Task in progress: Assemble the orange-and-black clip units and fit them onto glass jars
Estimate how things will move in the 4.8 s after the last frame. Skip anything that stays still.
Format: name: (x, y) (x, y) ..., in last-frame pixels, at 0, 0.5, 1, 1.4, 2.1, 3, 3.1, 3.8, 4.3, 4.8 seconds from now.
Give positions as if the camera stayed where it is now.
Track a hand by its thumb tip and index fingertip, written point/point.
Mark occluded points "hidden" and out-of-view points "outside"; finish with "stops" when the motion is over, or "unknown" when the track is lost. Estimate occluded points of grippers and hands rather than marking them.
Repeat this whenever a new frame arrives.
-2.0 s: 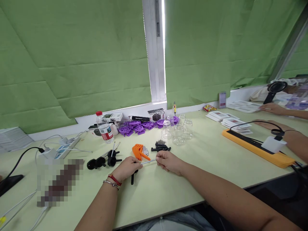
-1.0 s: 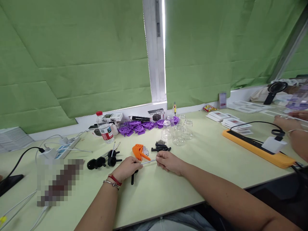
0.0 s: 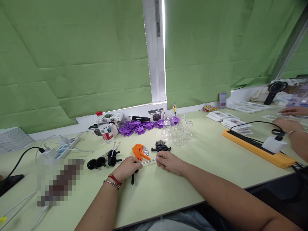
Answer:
black pump head with metal rod: (137, 166) (136, 166) (136, 166) (137, 166) (136, 167) (137, 167) (136, 166) (137, 167) (116, 148) (120, 151)
left hand: (142, 166)/(139, 170) (142, 166)/(139, 170) (142, 166)/(139, 170) (143, 166)/(139, 170) (143, 166)/(139, 170) (142, 166)/(138, 170) (142, 166)/(137, 170) (142, 167)/(138, 170) (122, 146)/(118, 146) (121, 151)/(118, 152)

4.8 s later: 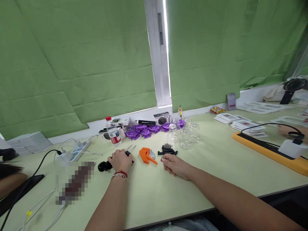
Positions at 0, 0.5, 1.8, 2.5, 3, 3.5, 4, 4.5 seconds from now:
black plastic nozzle tube: hidden hidden (170, 162) (154, 165) stops
left hand: (129, 154)/(126, 154) (130, 155)/(125, 155) (156, 166)/(155, 162) (158, 165)/(158, 166) (157, 166)/(158, 166) (157, 166)/(158, 165) (157, 166)/(158, 166) (159, 168)/(159, 166)
right hand: (161, 160)/(164, 164) (161, 160)/(163, 164) (173, 164)/(170, 162) (171, 147)/(167, 147) (170, 146)/(166, 148) (170, 148)/(167, 149) (167, 146)/(165, 147) (168, 146)/(166, 148)

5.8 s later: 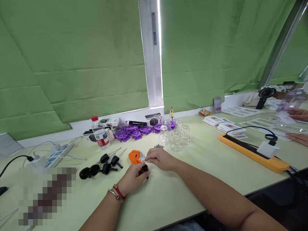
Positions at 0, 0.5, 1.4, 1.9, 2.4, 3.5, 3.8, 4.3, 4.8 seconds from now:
black plastic nozzle tube: (145, 169) (145, 170) (145, 170) (144, 170) (144, 170) (135, 182) (131, 181) (131, 182) hidden
black plastic nozzle tube: hidden hidden hidden hidden hidden (158, 159) (158, 159) (157, 163) (149, 168)
left hand: (150, 173)/(148, 175) (150, 173)/(146, 177) (151, 173)/(147, 177) (150, 174)/(146, 177) (150, 174)/(147, 177) (138, 174)/(135, 172) (132, 174)/(130, 174) (138, 164)/(138, 163) (149, 170)/(150, 168)
right hand: (149, 158)/(145, 161) (167, 150)/(163, 150) (167, 149)/(164, 149) (157, 151)/(152, 152) (151, 162)/(147, 165) (165, 148)/(162, 149) (161, 160)/(160, 158) (161, 165)/(159, 163) (152, 160)/(150, 159)

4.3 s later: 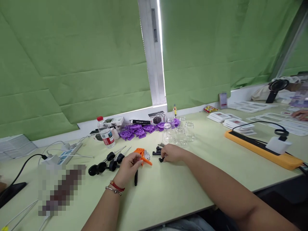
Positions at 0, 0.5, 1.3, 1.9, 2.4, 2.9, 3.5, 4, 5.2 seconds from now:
black plastic nozzle tube: (162, 160) (153, 165) (150, 169) (148, 170) stops
left hand: (143, 161)/(143, 160) (153, 167)/(154, 165) (150, 168)/(151, 170) (150, 171)/(149, 172) (152, 171)/(150, 170) stops
right hand: (165, 162)/(163, 160) (157, 157)/(154, 157) (164, 149)/(162, 149) (164, 148)/(162, 148) (163, 145)/(161, 148) (151, 164)/(146, 166) (169, 143)/(167, 145) unknown

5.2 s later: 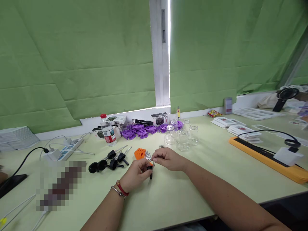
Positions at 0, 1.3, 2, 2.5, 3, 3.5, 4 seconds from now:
black plastic nozzle tube: (150, 171) (144, 179) (141, 184) stops
black plastic nozzle tube: hidden (159, 156) (159, 156) (158, 155) (155, 157) (148, 166) (148, 166)
left hand: (153, 171)/(151, 171) (145, 168)/(144, 172) (141, 168)/(141, 170) (148, 164)/(147, 167) (149, 164)/(149, 159) (152, 165)/(154, 165) (153, 168)/(154, 168)
right hand: (155, 160)/(153, 163) (150, 176)/(144, 169) (165, 153)/(166, 155) (160, 160)/(161, 158) (159, 161)/(160, 162) (167, 147)/(164, 147) (165, 151)/(162, 150)

